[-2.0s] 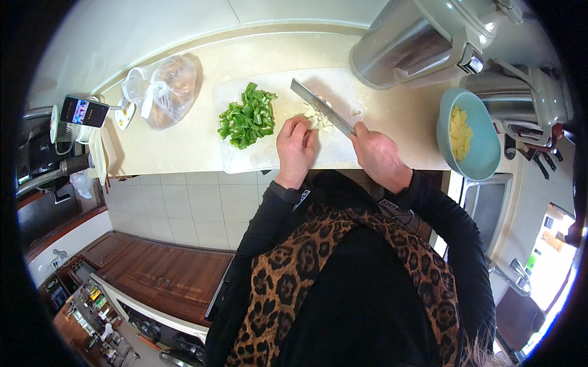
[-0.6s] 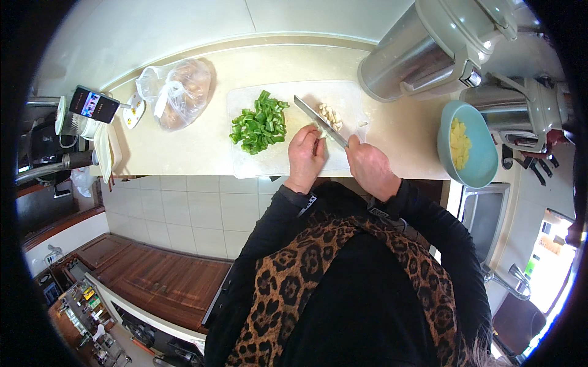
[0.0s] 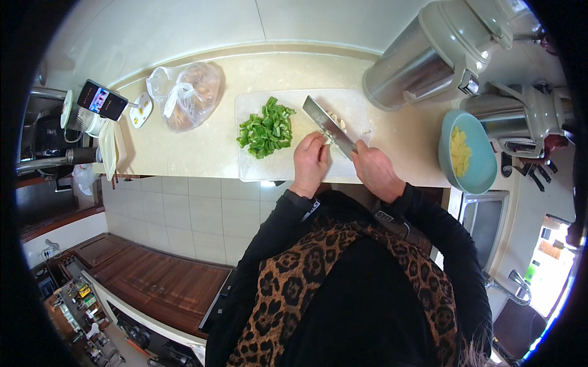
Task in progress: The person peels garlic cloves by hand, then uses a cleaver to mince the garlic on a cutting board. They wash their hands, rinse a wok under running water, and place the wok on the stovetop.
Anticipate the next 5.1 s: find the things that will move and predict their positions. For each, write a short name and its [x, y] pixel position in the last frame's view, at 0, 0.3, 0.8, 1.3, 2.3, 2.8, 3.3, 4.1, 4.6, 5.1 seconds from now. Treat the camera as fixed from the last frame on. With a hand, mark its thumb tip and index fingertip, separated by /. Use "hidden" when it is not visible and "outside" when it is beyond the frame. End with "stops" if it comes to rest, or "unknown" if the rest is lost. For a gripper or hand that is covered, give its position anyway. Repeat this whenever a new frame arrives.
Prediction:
steel cleaver with wooden handle: [330, 127] [327, 129] [329, 129] [326, 128] [324, 129] [324, 130] [325, 136] [340, 125] [345, 117] [346, 122]
right hand: [353, 156]/[361, 154] [352, 158]/[359, 157] [353, 158]/[360, 157] [350, 157]/[358, 157] [349, 158]/[357, 156] [349, 160]/[356, 157] [354, 165]/[358, 162] [368, 147]/[374, 144] [366, 140]/[371, 136] [368, 147]/[374, 146]

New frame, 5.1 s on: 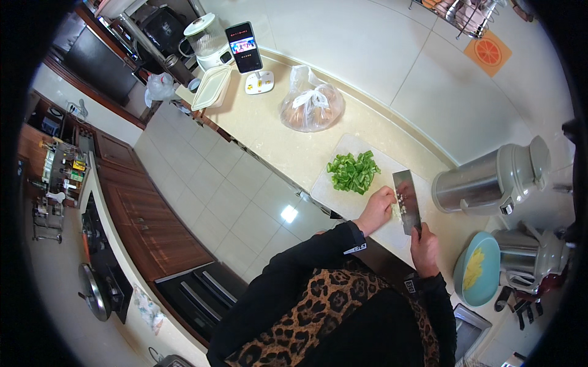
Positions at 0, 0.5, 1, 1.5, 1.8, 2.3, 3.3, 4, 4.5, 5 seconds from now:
steel cleaver with wooden handle: [408, 202] [407, 204] [411, 204] [414, 203] [416, 200] [416, 201] [415, 208] [421, 212] [421, 208] [421, 206]
garlic pieces: [397, 208] [398, 206] [398, 210] [397, 202] [396, 197] [396, 197] hidden [401, 200] stops
left hand: [388, 205]/[395, 202] [390, 206]/[394, 205] [391, 206]/[395, 207] [401, 213]/[411, 207] [407, 239]/[422, 216] [409, 248]/[424, 221] [409, 227]/[419, 196] [405, 216]/[405, 184] stops
right hand: [414, 229]/[418, 230] [413, 230]/[417, 232] [414, 229]/[418, 234] [415, 228]/[417, 229] [418, 227]/[418, 228] [421, 229]/[420, 225] [421, 236]/[418, 231] [425, 243]/[425, 237] [424, 239]/[424, 236] [424, 238]/[424, 235]

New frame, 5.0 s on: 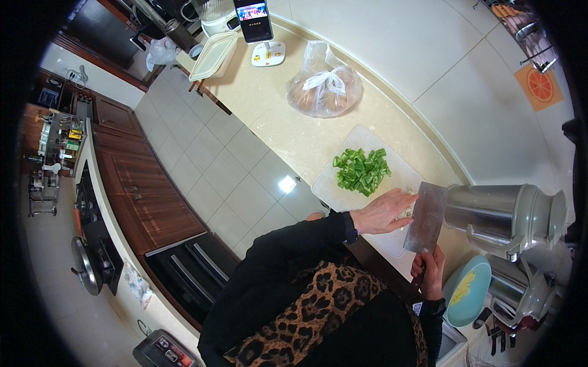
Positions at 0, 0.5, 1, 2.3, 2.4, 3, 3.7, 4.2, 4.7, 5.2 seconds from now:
steel cleaver with wooden handle: [426, 218] [426, 218] [427, 216] [423, 247] [423, 249] [432, 252] [428, 241] stops
left hand: [408, 223]/[416, 195] [406, 217]/[417, 196] [397, 213]/[408, 202] [406, 251]/[426, 219] [406, 248]/[425, 217] [400, 199]/[412, 194] [404, 189]/[406, 177] [408, 213]/[424, 205] stops
right hand: [423, 252]/[423, 249] [422, 252]/[423, 248] [420, 252]/[421, 246] [417, 276]/[422, 275] [418, 278]/[423, 276] [422, 285]/[427, 286] [417, 276]/[422, 277] [418, 268]/[424, 269] [420, 268]/[425, 269] [426, 268]/[430, 267]

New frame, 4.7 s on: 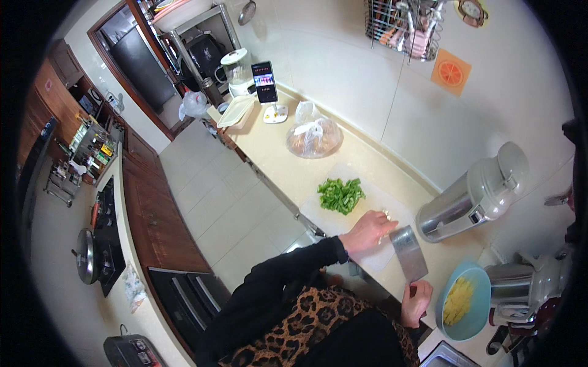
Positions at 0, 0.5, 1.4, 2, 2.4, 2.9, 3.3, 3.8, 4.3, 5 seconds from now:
left hand: [384, 232]/[396, 221] [386, 230]/[395, 222] [380, 231]/[379, 224] [364, 236]/[371, 226] [335, 215]/[340, 210] [244, 190]/[250, 197] [199, 201]/[206, 208] [188, 201]/[196, 208] [187, 189]/[196, 195] [185, 184]/[193, 190]
right hand: [408, 288]/[414, 287] [415, 287]/[419, 285] [419, 270]/[419, 269] [401, 248]/[401, 247] [377, 243]/[378, 241] [307, 220]/[307, 219] [262, 225]/[264, 225] [253, 219]/[255, 221] [252, 211]/[255, 212] [249, 204]/[252, 205]

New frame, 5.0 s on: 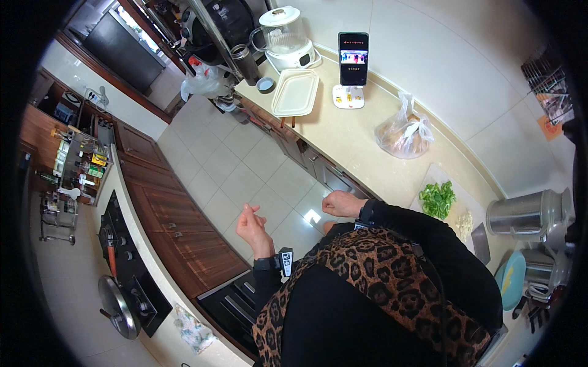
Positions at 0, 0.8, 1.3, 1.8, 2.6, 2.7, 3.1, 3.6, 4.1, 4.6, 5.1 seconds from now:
steel and glass wok lid: [118, 306] [118, 306] [118, 306] [118, 306] [118, 306] [118, 306] [118, 306] [118, 306] [122, 302] [131, 365] [162, 363]
left hand: [244, 205]/[258, 210] [245, 206]/[258, 210] [272, 219]/[259, 202] [151, 324]/[149, 322] [100, 292]/[101, 291] [98, 280]/[100, 280] [94, 262]/[96, 263] [106, 319]/[111, 320] [102, 304]/[107, 308] outside outside
right hand: [327, 210]/[328, 210] [327, 210]/[328, 209] [330, 195]/[336, 197] [282, 206]/[286, 204] [377, 264]/[382, 263] [381, 269]/[386, 268] [394, 263]/[400, 263] [265, 204]/[266, 204] [129, 223]/[132, 221] [110, 237]/[117, 238] [109, 244]/[120, 240]

